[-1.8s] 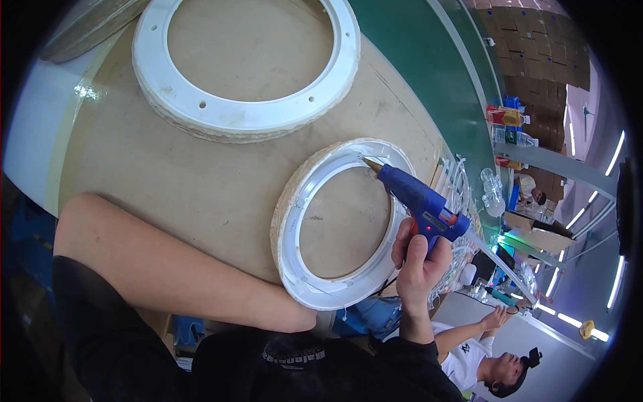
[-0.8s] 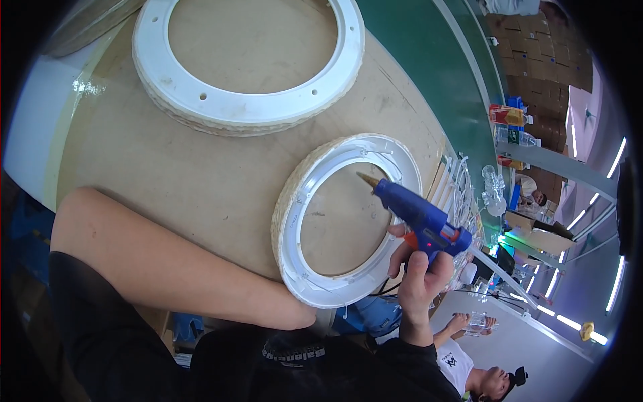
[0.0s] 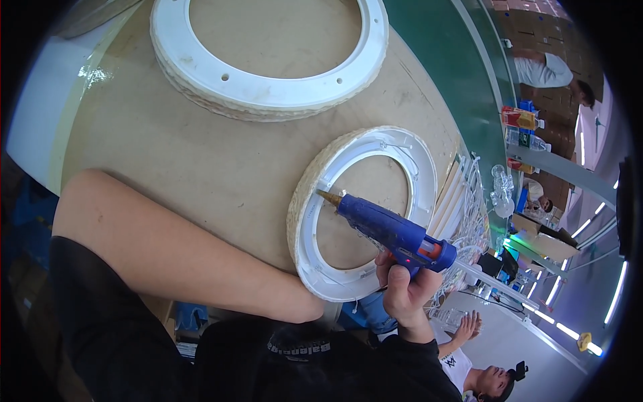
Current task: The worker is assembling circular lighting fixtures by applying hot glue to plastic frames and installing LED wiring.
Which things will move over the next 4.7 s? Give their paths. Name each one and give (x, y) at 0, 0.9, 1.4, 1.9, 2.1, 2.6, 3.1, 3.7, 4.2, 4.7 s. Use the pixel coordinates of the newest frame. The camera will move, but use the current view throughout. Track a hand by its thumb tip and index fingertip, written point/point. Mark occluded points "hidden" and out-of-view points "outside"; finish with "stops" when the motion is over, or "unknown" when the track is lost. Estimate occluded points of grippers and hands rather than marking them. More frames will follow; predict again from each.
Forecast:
blue hot glue gun: (392, 232) (401, 236) (403, 245) (392, 275) (396, 275) (389, 273) (390, 275) (395, 272) (394, 270) (420, 296)
right hand: (391, 271)/(399, 233) (398, 268)/(403, 241) (396, 282)/(408, 238) (406, 301)/(402, 258) (409, 304)/(400, 265) (402, 298)/(394, 265) (405, 300)/(397, 271) (409, 296)/(402, 269) (407, 294)/(401, 271) (421, 325)/(423, 295)

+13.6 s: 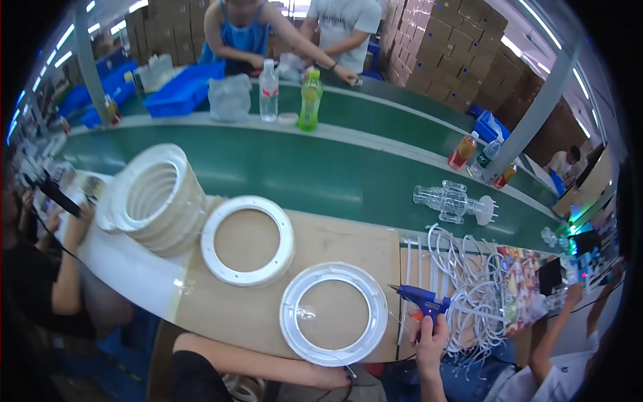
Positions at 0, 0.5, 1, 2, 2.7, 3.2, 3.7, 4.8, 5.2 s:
blue hot glue gun: (422, 298) (417, 301) (420, 291) (392, 297) (412, 327) (444, 325) (441, 324) (375, 243) (375, 243)
white ring frame with wiring: (334, 314) (318, 302) (298, 316) (133, 176) (133, 181) stops
white ring frame: (247, 240) (247, 240) (247, 240) (247, 240) (234, 253) (302, 313) (326, 330) (287, 298) (283, 294)
left hand: (335, 385)/(336, 382) (270, 332)/(261, 308) (238, 338)/(229, 307) (105, 203)/(110, 206) (248, 294)/(249, 265) (218, 303)/(249, 284) (244, 310)/(279, 300) (239, 272)/(244, 261) (235, 267)/(240, 258)
right hand: (420, 315)/(416, 311) (415, 314)/(409, 308) (419, 305)/(409, 301) (396, 309)/(389, 299) (415, 338)/(410, 327) (442, 339)/(433, 330) (441, 339)/(432, 331) (398, 265)/(402, 267) (459, 271)/(459, 274)

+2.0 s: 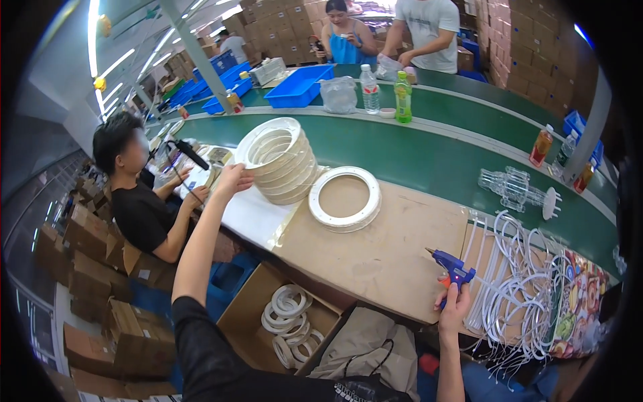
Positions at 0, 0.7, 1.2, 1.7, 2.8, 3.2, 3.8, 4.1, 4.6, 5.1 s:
blue hot glue gun: (452, 267) (457, 292) (486, 302) (486, 305) (448, 218) stops
white ring frame: (344, 196) (337, 204) (369, 242) (383, 263) (371, 255) (369, 252) (373, 250) (375, 252) (386, 269) (386, 269)
curved LED strips with wires: hidden hidden hidden hidden hidden (522, 276) (559, 287) (579, 267) (452, 294) (371, 271)
left hand: (243, 161)/(245, 165) (341, 241)/(347, 218) (314, 222)/(340, 219) (332, 234)/(359, 237) (340, 226)/(345, 219) (337, 222)/(343, 217) (340, 221)/(345, 215) (342, 222)/(348, 217) (397, 288)/(410, 261) (360, 276)/(367, 261)
right hand: (454, 283)/(452, 273) (459, 310)/(459, 299) (483, 321)/(479, 311) (484, 325)/(480, 315) (466, 243)/(471, 248) (524, 269)/(525, 275) (584, 257)/(576, 273) (602, 247)/(592, 258) (483, 270)/(459, 277) (439, 316)/(451, 280)

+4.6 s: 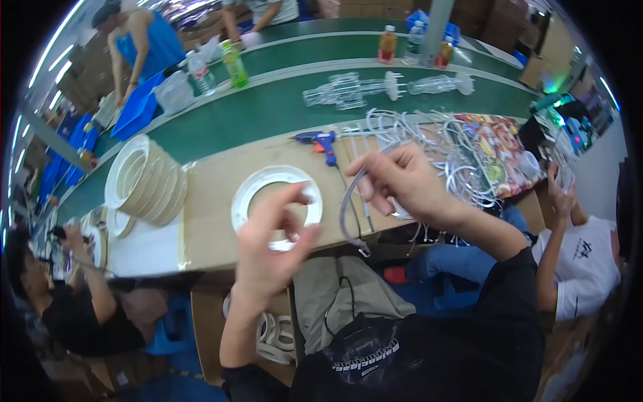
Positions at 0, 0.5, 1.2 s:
curved LED strips with wires: (351, 193) (261, 222) (270, 200)
left hand: (298, 223)/(292, 192) (254, 234)/(251, 216) (216, 226)/(213, 213)
right hand: (365, 152)/(348, 175) (358, 223)/(346, 186) (341, 210)/(331, 221)

